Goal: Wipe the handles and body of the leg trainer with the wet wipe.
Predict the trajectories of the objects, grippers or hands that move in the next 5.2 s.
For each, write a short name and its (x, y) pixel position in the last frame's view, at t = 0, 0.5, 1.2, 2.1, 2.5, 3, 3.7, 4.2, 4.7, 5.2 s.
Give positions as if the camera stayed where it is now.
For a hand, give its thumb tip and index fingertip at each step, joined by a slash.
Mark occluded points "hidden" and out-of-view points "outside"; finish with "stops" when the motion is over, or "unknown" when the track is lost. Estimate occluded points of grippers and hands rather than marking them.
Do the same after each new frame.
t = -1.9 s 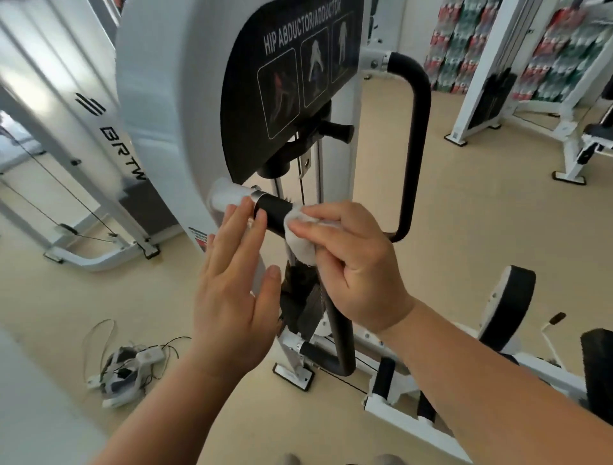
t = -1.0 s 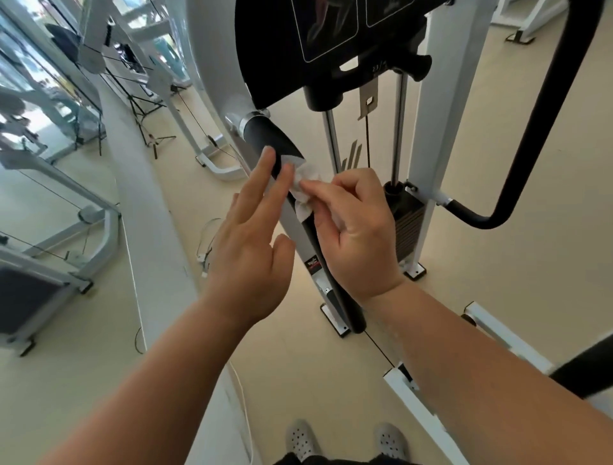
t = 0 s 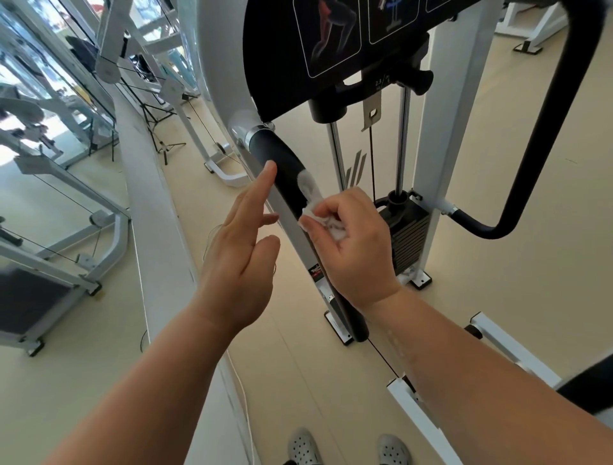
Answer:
white wet wipe: (318, 211) (328, 239) (319, 222) (334, 272) (337, 281) (344, 284) (349, 287) (356, 310) (355, 319) (357, 328)
left hand: (267, 241)/(274, 162) (273, 245)/(284, 173) (276, 244)/(283, 173) (297, 271)/(289, 192) (295, 298)/(308, 234) (298, 306)/(321, 248) (308, 324)/(333, 271) (312, 336)/(343, 295) (312, 338)/(346, 305) (316, 340)/(349, 306)
right hand: (310, 214)/(321, 217) (324, 239)/(329, 220) (329, 216)/(330, 205) (339, 268)/(335, 267) (347, 277)/(341, 271) (350, 284)/(350, 278) (358, 285)/(354, 272) (364, 311)/(363, 299) (359, 326)/(364, 311) (357, 335)/(367, 320)

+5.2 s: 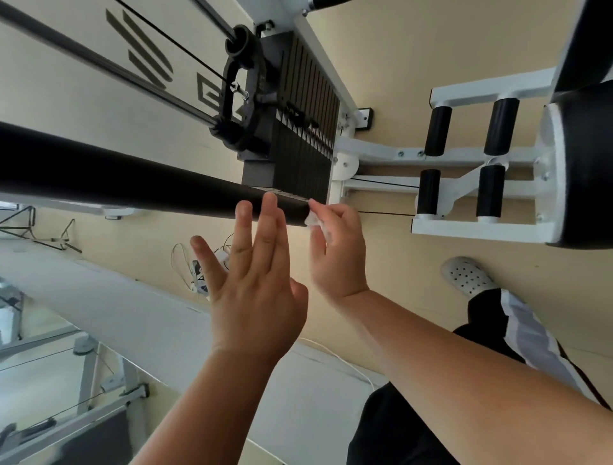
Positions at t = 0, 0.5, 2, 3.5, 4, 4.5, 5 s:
white wet wipe: (314, 220) (329, 217) outside outside outside outside outside
left hand: (277, 279)/(267, 208) (318, 277)/(305, 216) outside (569, 194)/(540, 111) (567, 113)/(549, 130) (570, 89)/(585, 116) (565, 96)/(570, 126)
right hand: (321, 225)/(317, 201) (339, 221)/(328, 202) outside outside outside outside outside/(612, 146)

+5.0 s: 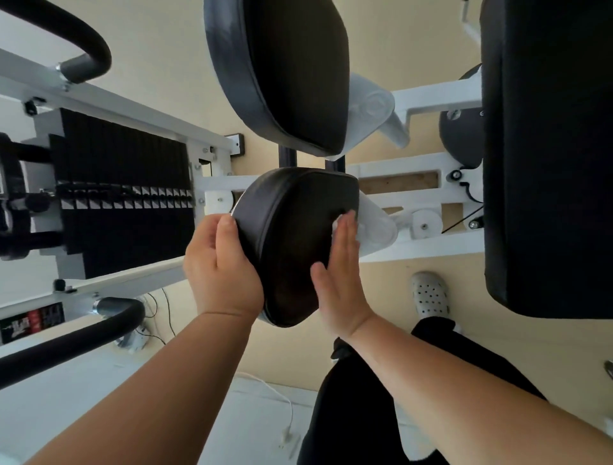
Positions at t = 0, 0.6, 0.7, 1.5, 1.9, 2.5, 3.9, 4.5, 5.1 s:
white wet wipe: (337, 223) (345, 210) (342, 188) (289, 243) (325, 186) (290, 290) (346, 189) (346, 164) (345, 148)
black swivel knee pad: (292, 244) (291, 246) (292, 245) (299, 252) (301, 255) (307, 266) (289, 262) (283, 232) (302, 207)
left hand: (224, 221)/(244, 244) (221, 225)/(233, 253) (222, 224)/(234, 252) (221, 235)/(232, 265) (220, 228)/(233, 261) (222, 227)/(234, 264) (221, 228)/(231, 259) (236, 219)/(247, 236) (252, 203)/(260, 210)
right hand: (316, 250)/(344, 216) (324, 226)/(353, 200) (322, 195)/(353, 175) (265, 337)/(290, 228) (291, 232)/(328, 170) (262, 387)/(291, 267) (326, 201)/(354, 177) (343, 150)/(345, 154) (366, 144)/(352, 154)

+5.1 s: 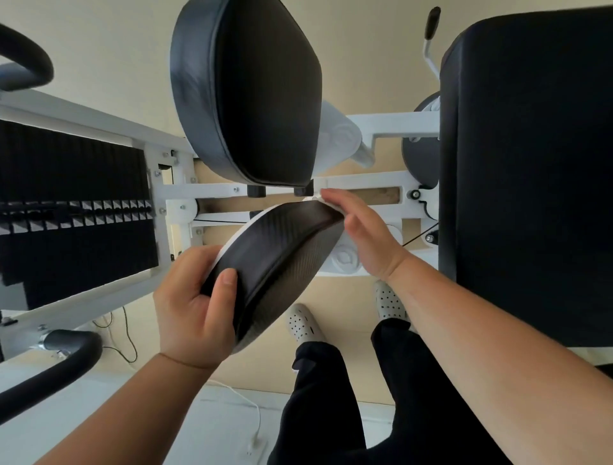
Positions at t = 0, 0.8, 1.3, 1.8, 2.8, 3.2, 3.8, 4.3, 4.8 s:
white wet wipe: (316, 197) (273, 206) (196, 286) (194, 307) (272, 396) hidden hidden hidden hidden
black swivel knee pad: (275, 268) (258, 289) (232, 319) (223, 373) (240, 419) (281, 394) (279, 312) (279, 309) (281, 318)
left hand: (224, 266)/(232, 263) (208, 265)/(231, 265) (180, 287)/(225, 274) (175, 349)/(194, 316) (246, 367)/(242, 327) (320, 373)/(277, 345) (294, 351)/(278, 312) stops
right hand: (338, 208)/(323, 195) (293, 250)/(278, 195) (200, 394)/(222, 254) (191, 397)/(213, 277) (219, 445)/(285, 390) (236, 455)/(328, 374) (321, 380)/(347, 329) (325, 357)/(329, 324) (331, 375)/(349, 320)

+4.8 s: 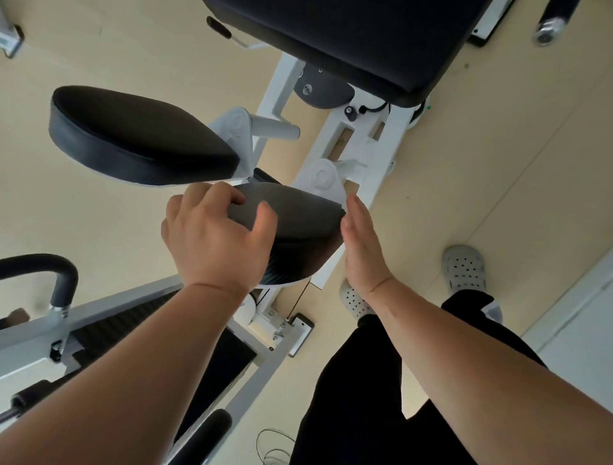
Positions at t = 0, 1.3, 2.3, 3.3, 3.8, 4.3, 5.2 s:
black swivel knee pad: (283, 230) (262, 217) (229, 214) (312, 224) stops
left hand: (258, 204)/(246, 205) (260, 218)/(236, 210) (272, 221)/(265, 234) (349, 237)/(355, 218) (325, 237)/(338, 225) (323, 241)/(331, 220) (304, 257)/(312, 246)
right hand: (339, 209)/(349, 191) (333, 197)/(302, 157) (394, 243)/(375, 194) (371, 205)/(370, 170) (365, 212)/(369, 170) (362, 225)/(364, 185) (348, 278)/(330, 248)

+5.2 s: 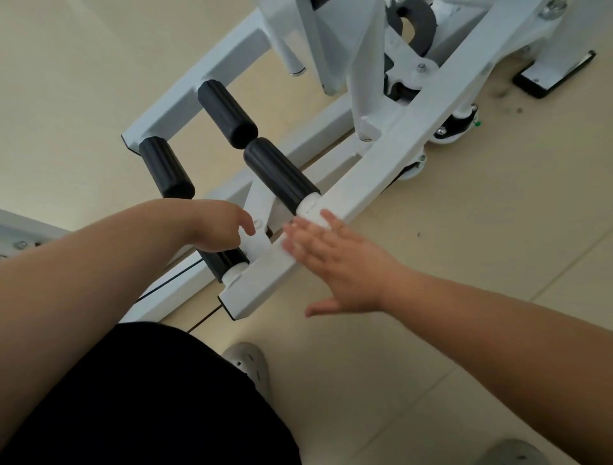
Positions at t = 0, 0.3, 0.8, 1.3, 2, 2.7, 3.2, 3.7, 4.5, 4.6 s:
white wet wipe: (290, 233) (297, 209) (286, 216) (289, 219) (373, 138) (461, 52) (486, 19) hidden hidden hidden
left hand: (230, 233)/(255, 228) (209, 231)/(238, 235) (202, 233)/(234, 238) (218, 236)/(249, 231) (315, 186)/(336, 167) (437, 122)/(429, 85) (440, 121)/(436, 94) (439, 106)/(438, 90) (437, 110)/(435, 94) (437, 111)/(437, 94)
right hand: (300, 304)/(288, 230) (290, 288)/(300, 206) (285, 284)/(291, 208) (298, 282)/(294, 210) (373, 188)/(395, 120) (452, 107)/(457, 52) (464, 74)/(489, 19) (455, 76)/(497, 54) (519, 0)/(539, 3) (480, 40)/(513, 30)

